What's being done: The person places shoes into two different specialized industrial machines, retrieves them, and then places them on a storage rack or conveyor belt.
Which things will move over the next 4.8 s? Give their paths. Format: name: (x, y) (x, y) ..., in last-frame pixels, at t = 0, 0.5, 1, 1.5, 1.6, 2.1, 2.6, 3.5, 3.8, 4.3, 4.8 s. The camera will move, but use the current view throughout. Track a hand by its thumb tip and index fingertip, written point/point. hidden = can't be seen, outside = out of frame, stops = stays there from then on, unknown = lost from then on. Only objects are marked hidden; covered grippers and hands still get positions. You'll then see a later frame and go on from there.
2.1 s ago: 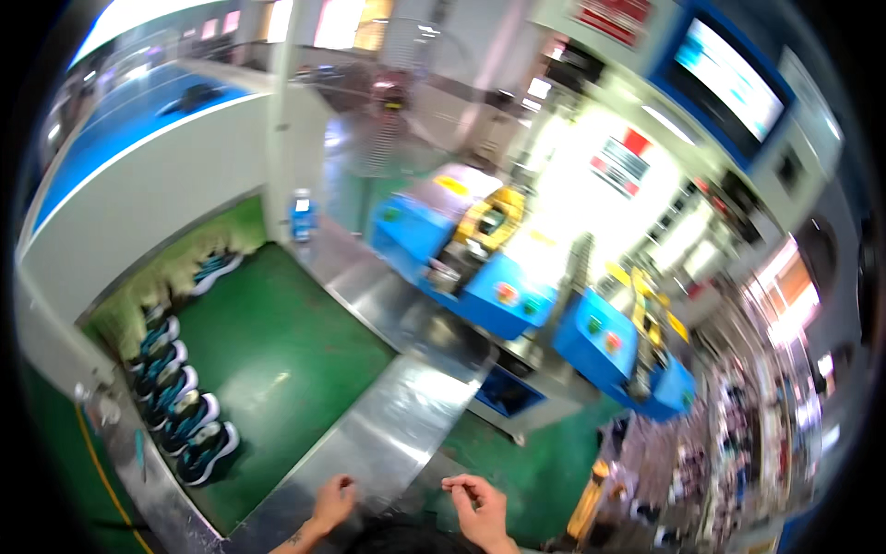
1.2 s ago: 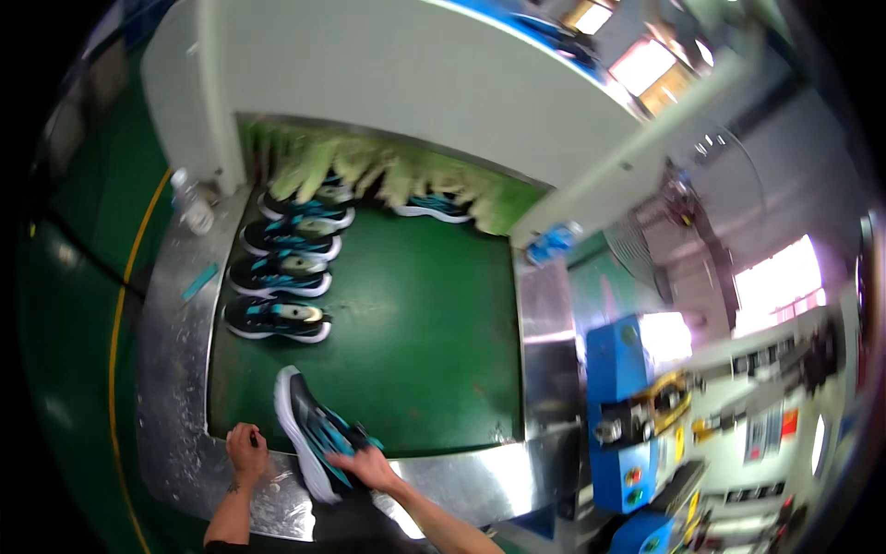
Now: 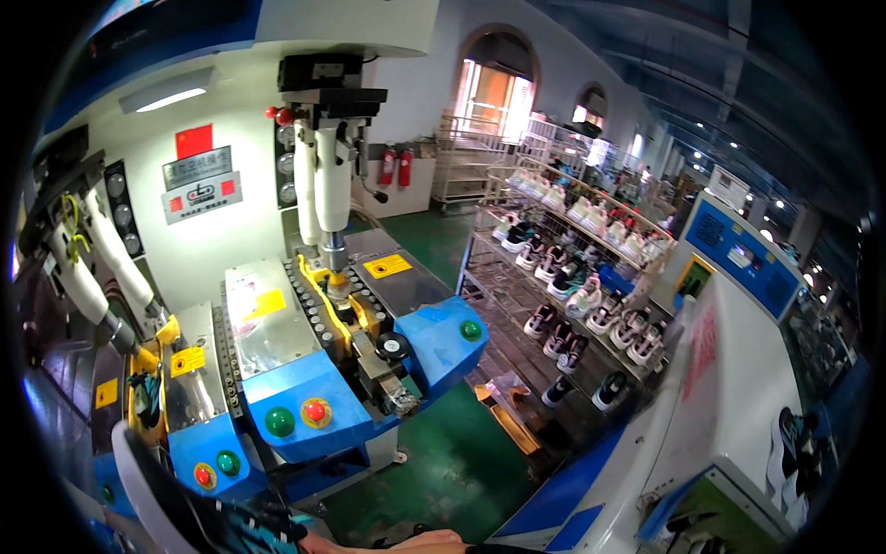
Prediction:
black and teal sneaker: (201, 515) (169, 510) (176, 524) (193, 517) (196, 516) (196, 517) (209, 512) (432, 374) (448, 374) (357, 318) (327, 319)
black and teal sneaker: hidden hidden hidden hidden hidden hidden (335, 315) (335, 315) (336, 322) (289, 438) outside
left hand: (379, 533)/(383, 514) (397, 547)/(408, 536) outside outside outside (335, 546)/(342, 547) (267, 542)/(266, 530) (354, 332)/(316, 330) (338, 317)/(308, 308) (301, 479)/(268, 459) outside
right hand: outside outside outside outside/(232, 547) outside/(241, 552) outside outside/(252, 543) (462, 411)/(456, 400) (477, 404)/(472, 395) (361, 313)/(360, 322) (330, 331)/(342, 310)

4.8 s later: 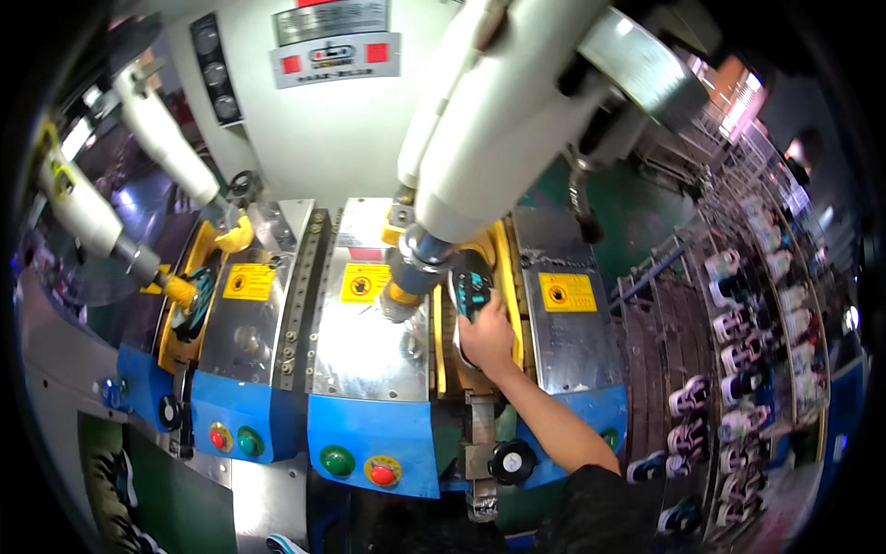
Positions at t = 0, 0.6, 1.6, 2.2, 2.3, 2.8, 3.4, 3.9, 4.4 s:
black and teal sneaker: (472, 298) (493, 333) (493, 333) (493, 333) (493, 333) hidden hidden hidden hidden
black and teal sneaker: (287, 546) (273, 508) (272, 511) outside outside outside hidden hidden hidden
left hand: outside (277, 516)/(262, 513) (281, 517)/(258, 515) outside outside outside unknown
right hand: (467, 311)/(497, 288) (532, 353)/(535, 352) (308, 441)/(311, 408) outside outside outside unknown

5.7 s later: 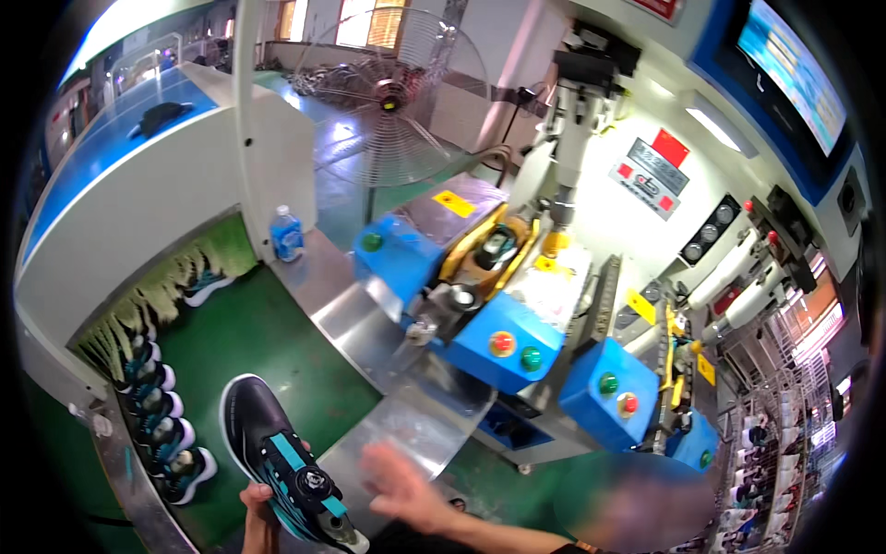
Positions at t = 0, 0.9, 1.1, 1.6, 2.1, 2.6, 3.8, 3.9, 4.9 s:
black and teal sneaker: (496, 247) (490, 244) (466, 222) (297, 387) (368, 353) (368, 486) outside (216, 544) hidden
black and teal sneaker: (287, 464) (516, 326) (503, 296) (480, 248) (494, 247) stops
black and teal sneaker: (187, 474) (187, 474) (187, 474) (187, 474) (187, 474) (187, 474) (289, 485) (310, 472) (640, 481)
left hand: (272, 487)/(300, 445) (482, 245)/(471, 231) (426, 236)/(422, 233) (277, 432)/(272, 422) (338, 387)/(334, 375) (343, 505)/(339, 501) outside (253, 552)/(216, 550) (629, 378)/(620, 349)
right hand: (357, 510)/(356, 452) (519, 385)/(529, 372) (519, 335)/(521, 333) (472, 254)/(494, 243) (510, 357)/(528, 319) (448, 498)/(441, 482) (294, 494)/(303, 477) (318, 485)/(323, 466) (624, 520)/(623, 514)

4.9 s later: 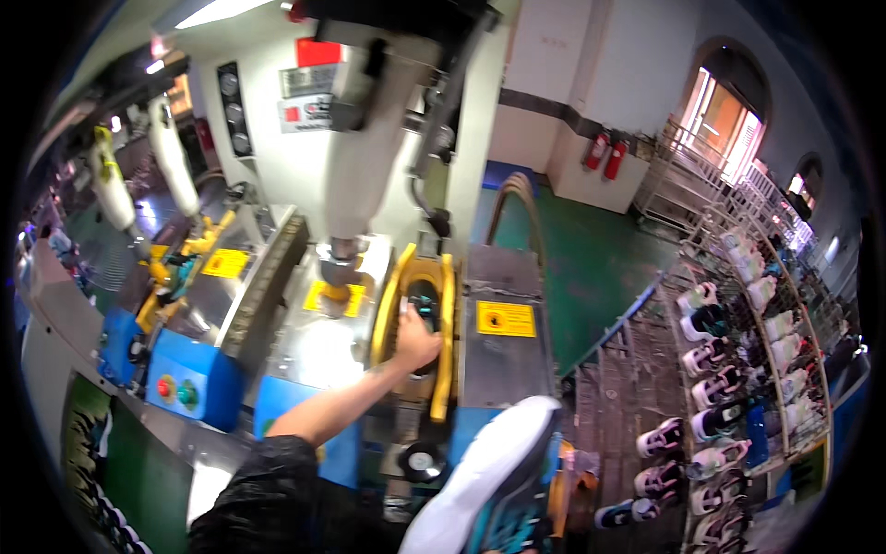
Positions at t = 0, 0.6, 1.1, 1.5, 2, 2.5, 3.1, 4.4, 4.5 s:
black and teal sneaker: (422, 313) (293, 452) (232, 525) (254, 496) (232, 509) (203, 553) (169, 550) hidden hidden
black and teal sneaker: (491, 485) (450, 383) (430, 332) (412, 320) (367, 333) hidden hidden hidden hidden
left hand: (431, 337)/(399, 305) (279, 486)/(286, 436) outside (240, 507)/(250, 503) (227, 527)/(224, 512) outside outside unknown
right hand: (476, 548)/(500, 524) (472, 387)/(465, 389) (428, 329)/(453, 308) (404, 342)/(430, 314) (236, 461)/(229, 438) (238, 537)/(233, 519) outside/(196, 553) unknown

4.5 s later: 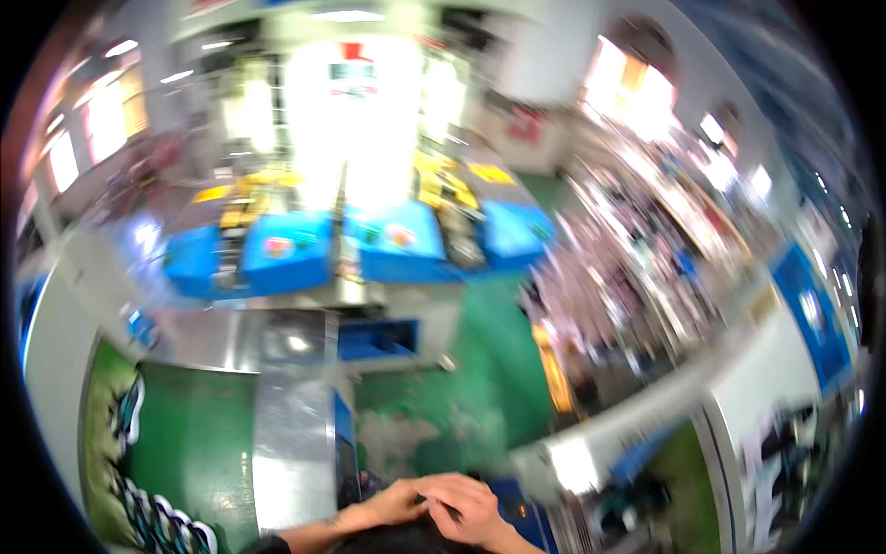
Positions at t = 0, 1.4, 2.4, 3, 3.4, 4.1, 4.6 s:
black and teal sneaker: hidden hidden (288, 185) (193, 256) (253, 391) (287, 373) outside
black and teal sneaker: (194, 537) (240, 480) (322, 282) (285, 213) (292, 215) (286, 204) (286, 204)
left hand: (428, 506)/(435, 490) (236, 526)/(259, 524) (292, 235)/(275, 226) (185, 347)/(187, 345) (271, 451)/(259, 458) (310, 425)/(285, 427) outside
right hand: (436, 490)/(427, 481) (258, 484)/(243, 461) (347, 319)/(357, 296) (306, 210)/(306, 217) (291, 219)/(308, 201) (363, 328)/(362, 300) (378, 395)/(370, 390)

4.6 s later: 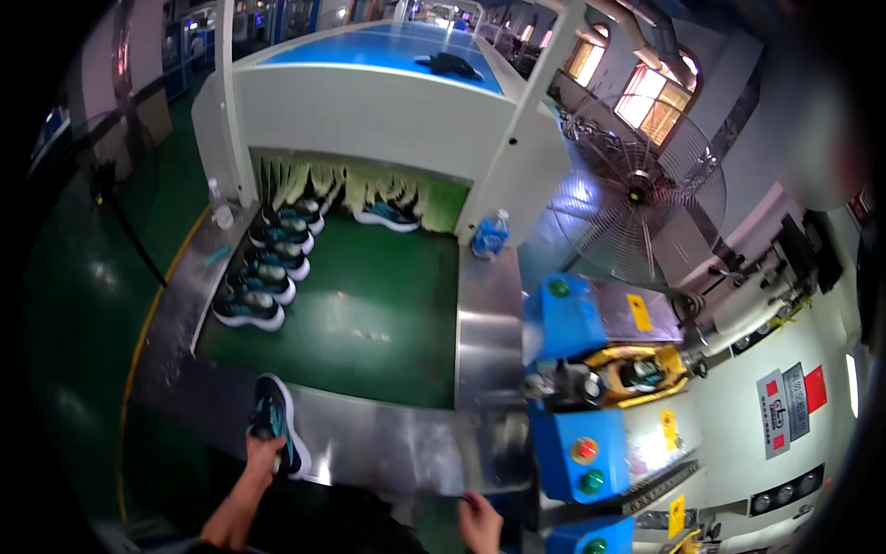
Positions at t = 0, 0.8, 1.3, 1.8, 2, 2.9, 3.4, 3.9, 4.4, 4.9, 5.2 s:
black and teal sneaker: (278, 425) (236, 426) hidden hidden hidden hidden hidden hidden (222, 437) (236, 432) (304, 465)
black and teal sneaker: hidden hidden outside outside outside outside outside outside (340, 490) (352, 497) (353, 536)
black and teal sneaker: (249, 312) (280, 408) (376, 514) hidden outside outside outside outside hidden hidden hidden
left hand: (280, 442)/(262, 427) (243, 464)/(222, 449) (344, 509)/(401, 481) outside outside outside outside/(404, 548) outside/(388, 547) (343, 517)/(323, 477) (235, 446)/(227, 428) (280, 457)/(291, 436)
right hand: (458, 505)/(463, 494) (287, 425)/(301, 433) (346, 551)/(406, 540) unknown

